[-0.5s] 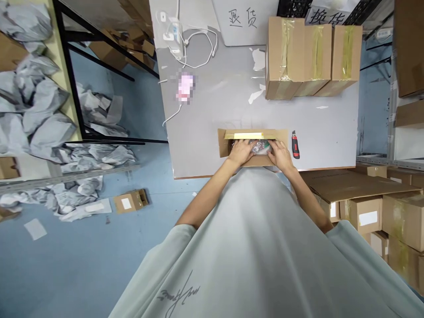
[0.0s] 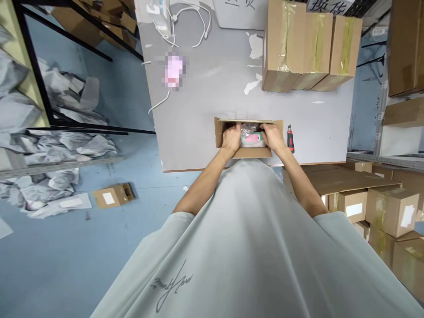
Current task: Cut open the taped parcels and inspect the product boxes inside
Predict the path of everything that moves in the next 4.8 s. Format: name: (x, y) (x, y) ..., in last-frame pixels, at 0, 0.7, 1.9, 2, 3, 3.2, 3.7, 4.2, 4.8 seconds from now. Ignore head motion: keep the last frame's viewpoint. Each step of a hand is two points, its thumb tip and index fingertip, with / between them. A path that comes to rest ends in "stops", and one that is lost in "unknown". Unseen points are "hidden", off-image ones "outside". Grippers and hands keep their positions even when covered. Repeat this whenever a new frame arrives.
small cardboard parcel: (250, 139) (242, 134) (242, 134) (242, 134) (246, 137) (245, 136) (240, 142) stops
clear bubble wrap: (250, 134) (247, 132) (214, 141) (202, 136) (190, 145) stops
green and pink product box: (252, 139) (252, 139) hidden hidden (246, 132) (240, 131) (259, 108) (235, 107) (218, 113)
left hand: (235, 135)/(241, 127) (236, 130)/(244, 129) (225, 153)/(226, 136) (205, 142)/(210, 132) (221, 138)/(227, 130) (219, 138)/(223, 127) (230, 138)/(232, 120) (201, 105)/(187, 71) (190, 58)/(202, 67)
right hand: (262, 132)/(257, 128) (252, 143)/(252, 137) (230, 147)/(225, 143) (223, 146)/(215, 139) (248, 137)/(243, 125) (249, 139)/(244, 123) (266, 113)/(287, 92) (267, 125)/(270, 123) (245, 138)/(239, 140)

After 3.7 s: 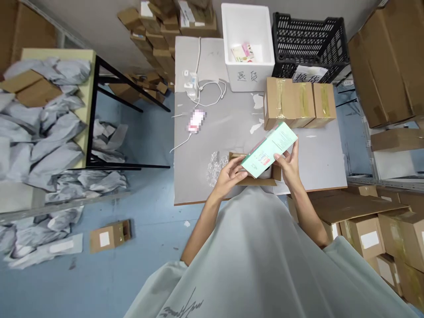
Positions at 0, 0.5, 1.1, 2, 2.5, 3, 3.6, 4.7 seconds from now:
green and pink product box: (269, 150) (253, 151) (247, 151) (253, 146) (246, 149) (250, 142) (250, 151) (252, 151)
left hand: (247, 172)/(246, 157) (230, 152)/(220, 130) (225, 125)/(229, 127) (232, 129)/(230, 118) (228, 131)/(229, 123) (244, 130)/(228, 115) (231, 131)/(236, 127) (228, 130)/(242, 129)
right hand: (274, 153)/(287, 135) (275, 161)/(276, 158) (258, 171)/(253, 173) (257, 176)/(258, 159) (257, 174)/(254, 160) (246, 173)/(261, 150) (260, 173)/(249, 170) (265, 175)/(251, 171)

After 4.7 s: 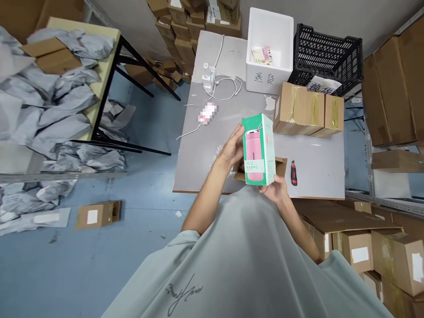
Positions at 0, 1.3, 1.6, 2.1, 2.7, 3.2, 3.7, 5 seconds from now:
small cardboard parcel: (261, 172) (261, 172) (261, 172) (261, 172) (261, 172) (259, 167) hidden (249, 165)
clear bubble wrap: (218, 155) (218, 155) (218, 155) (218, 155) (218, 155) (225, 160) (224, 150) (245, 165)
green and pink product box: (258, 150) (271, 147) (292, 135) (302, 68) (310, 69) stops
left hand: (245, 124)/(256, 125) (276, 125)/(271, 115) (300, 136)/(292, 128) (319, 68)/(312, 65) (231, 124)/(229, 124) (231, 179)/(225, 160) (214, 157)/(218, 153) (224, 169)/(226, 168)
right hand: (271, 173)/(257, 168) (284, 163)/(281, 150) (307, 142)/(306, 136) (326, 64)/(319, 68) (306, 118)/(300, 122) (275, 171)/(278, 169) unknown

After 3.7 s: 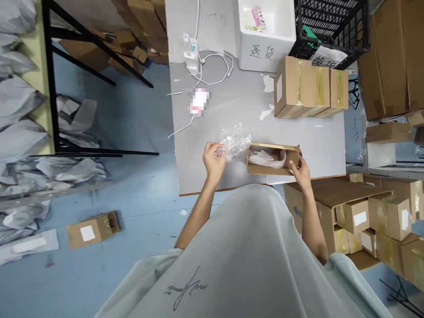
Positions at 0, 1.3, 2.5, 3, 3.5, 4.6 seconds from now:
small cardboard parcel: hidden (261, 156) (114, 221) stops
clear bubble wrap: (234, 144) (257, 156) hidden hidden hidden hidden
small cardboard parcel: (339, 91) (339, 91) (339, 91) (339, 91) (339, 91) (335, 104)
left hand: (225, 153)/(228, 148) (236, 164)/(237, 162) (119, 246)/(124, 243) (213, 187)/(217, 182) (294, 151)/(290, 148) (309, 143)/(303, 141)

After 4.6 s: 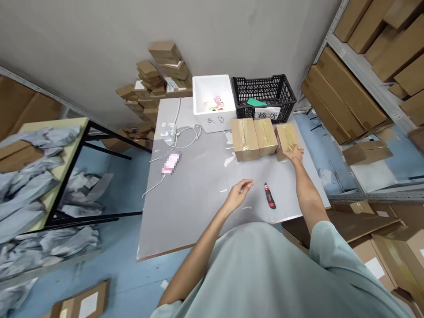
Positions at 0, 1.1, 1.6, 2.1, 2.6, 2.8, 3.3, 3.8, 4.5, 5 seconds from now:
small cardboard parcel: (288, 140) (212, 213) (220, 210) (225, 204) (224, 202) (221, 201) (226, 205) (224, 200) (226, 199) (220, 199)
left hand: (252, 185)/(253, 182) (193, 221)/(198, 208) (206, 228)/(206, 215) (205, 211)/(210, 211) (210, 226)/(210, 219) (203, 216)/(203, 211) (202, 217)/(203, 214) (209, 217)/(211, 209) (208, 223)/(209, 214) (201, 209)/(200, 205)
right hand: (284, 156)/(296, 150) (231, 232)/(229, 207) (233, 225)/(239, 207) unknown

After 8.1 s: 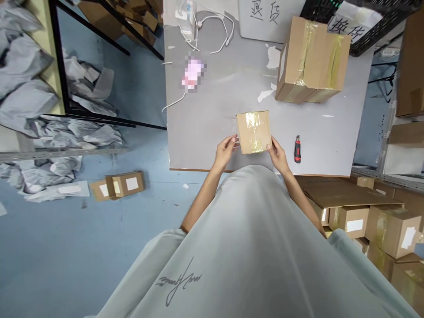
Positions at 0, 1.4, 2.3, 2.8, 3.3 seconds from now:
small cardboard parcel: (254, 133) (263, 140) (260, 138) (266, 138) (278, 138)
left hand: (235, 137)/(236, 135) (238, 142)/(238, 141) (251, 146)/(247, 138) (258, 141)/(254, 130) (259, 140)/(259, 138)
right hand: (267, 146)/(267, 133) (289, 144)/(283, 147) (271, 142)/(271, 130) (275, 140)/(272, 133) (293, 140)/(299, 132)

